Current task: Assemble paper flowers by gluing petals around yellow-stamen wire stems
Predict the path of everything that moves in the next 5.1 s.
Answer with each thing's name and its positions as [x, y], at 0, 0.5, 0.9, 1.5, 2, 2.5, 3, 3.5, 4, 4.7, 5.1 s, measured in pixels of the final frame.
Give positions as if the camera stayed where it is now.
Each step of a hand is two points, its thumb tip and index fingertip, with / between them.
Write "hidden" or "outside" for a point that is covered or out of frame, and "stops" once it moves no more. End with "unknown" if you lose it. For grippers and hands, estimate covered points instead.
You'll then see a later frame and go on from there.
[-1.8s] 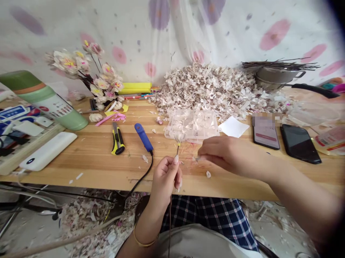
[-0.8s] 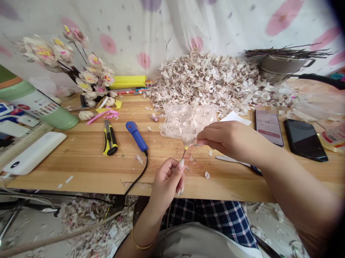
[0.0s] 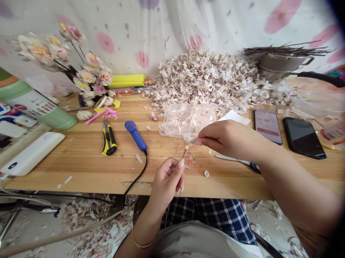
left hand: [186, 160]/[183, 171] [183, 159]/[181, 170] [182, 158]/[181, 170] [182, 159]/[181, 170] [182, 159]/[181, 170] [180, 159]/[180, 171] [179, 160]/[180, 172] stops
right hand: [197, 140]/[203, 146] [207, 132]/[204, 134] [200, 144]/[192, 143] [199, 145]/[188, 145] [197, 149]/[188, 148] [202, 146]/[195, 147] [201, 147]/[193, 147] [201, 146]/[193, 146] [198, 151]/[188, 150] [195, 155]/[183, 149] [201, 141]/[192, 145]

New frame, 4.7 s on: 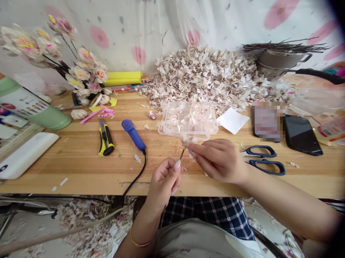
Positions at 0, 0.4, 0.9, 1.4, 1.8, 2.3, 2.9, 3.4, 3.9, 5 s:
paper flower on wire stem: [186, 141] [187, 141] [194, 195] [194, 178] [194, 174] [196, 169] [196, 171] [191, 170] [188, 167] [196, 179]
left hand: [181, 161]/[179, 173] [179, 162]/[179, 172] [179, 198]/[185, 204] [184, 189]/[191, 193] [184, 188]/[195, 196] [185, 184]/[195, 194] [183, 187]/[192, 191] [183, 184]/[192, 193] [182, 182]/[191, 192] [185, 193]/[195, 198]
right hand: [196, 154]/[183, 148] [202, 140]/[192, 144] [211, 128]/[206, 139] [204, 194]/[184, 167] [202, 195]/[190, 180] [204, 183]/[193, 183] [202, 181]/[191, 172] [215, 184]/[213, 188] [271, 130]/[249, 144] [260, 100]/[258, 127]

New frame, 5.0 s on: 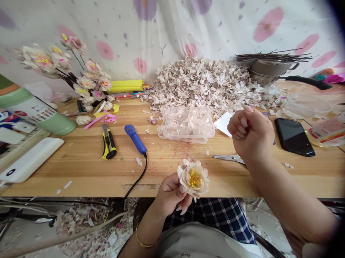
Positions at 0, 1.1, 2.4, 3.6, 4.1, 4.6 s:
paper flower on wire stem: [194, 179] [199, 191] [195, 181] hidden [205, 174] [164, 156]
blue hot glue gun: [135, 139] [135, 139] [135, 139] [134, 138] [137, 134] [151, 136]
right hand: [247, 106]/[248, 130] [219, 119]/[217, 128] [208, 127]/[209, 132] [135, 154]/[142, 150] [135, 148]/[141, 144] unknown

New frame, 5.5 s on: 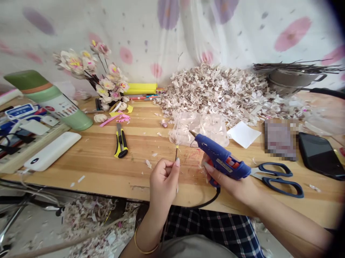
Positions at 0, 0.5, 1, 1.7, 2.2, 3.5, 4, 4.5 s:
paper flower on wire stem: [178, 139] [182, 142] [182, 143] [182, 142] [182, 142] [131, 145] [178, 144] [194, 145]
blue hot glue gun: [220, 157] [217, 164] [216, 165] [217, 166] [215, 168] [151, 143] stops
left hand: [180, 159]/[175, 172] [184, 162]/[180, 174] [183, 162]/[180, 175] [184, 163]/[181, 175] [184, 162]/[180, 175] [138, 169]/[134, 180] [178, 169]/[175, 181] [195, 166]/[190, 177]
right hand: [205, 165]/[207, 166] [202, 172]/[213, 178] [201, 172]/[215, 179] [200, 174]/[216, 179] [199, 174]/[212, 179] [150, 143]/[158, 135] [226, 152]/[223, 155] [220, 167]/[223, 165]

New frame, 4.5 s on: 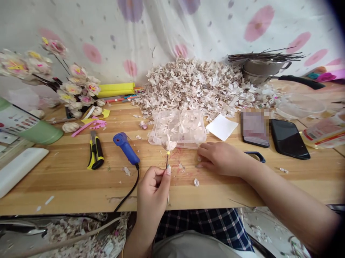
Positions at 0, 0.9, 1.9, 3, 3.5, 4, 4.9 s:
paper flower on wire stem: [169, 145] [187, 151] [192, 156] [193, 156] [190, 154] stops
small pale petal: [199, 156] [196, 164] [196, 155] [196, 155] hidden hidden hidden
left hand: [171, 168]/[167, 180] [182, 176]/[181, 184] [185, 179]/[183, 188] [187, 179]/[184, 189] [185, 178]/[181, 189] stops
right hand: [200, 163]/[203, 161] [199, 161]/[199, 165] [200, 151]/[199, 155] [199, 152]/[199, 153] [204, 153]/[197, 152] [203, 156]/[194, 156] [203, 159]/[192, 160]

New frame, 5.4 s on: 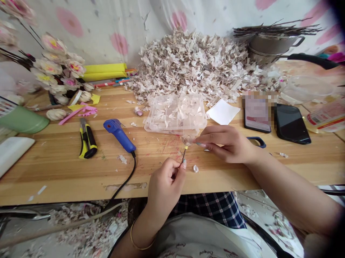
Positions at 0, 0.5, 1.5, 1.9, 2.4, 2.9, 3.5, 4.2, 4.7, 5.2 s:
paper flower on wire stem: [188, 140] [187, 141] [189, 184] [189, 184] [182, 174] [193, 172] [82, 186] [100, 178] [101, 176] [94, 182]
blue hot glue gun: [119, 135] [119, 135] [119, 135] [119, 135] [119, 135] [119, 135] [119, 135] [123, 129] [125, 127] [120, 125]
left hand: [184, 164]/[180, 175] [184, 164]/[180, 175] [181, 194]/[173, 194] [179, 194]/[171, 192] [175, 190]/[172, 189] [180, 192]/[173, 191] [94, 219]/[116, 226] outside/[132, 218] outside/[142, 208] [90, 236]/[124, 246]
right hand: [204, 145]/[192, 146] [204, 144]/[193, 145] [211, 120]/[217, 124] [211, 122]/[212, 127] [208, 126]/[209, 132] [202, 130]/[203, 134] [146, 151]/[140, 154] [132, 143]/[138, 142] [135, 141]/[140, 133] [131, 148]/[136, 152]

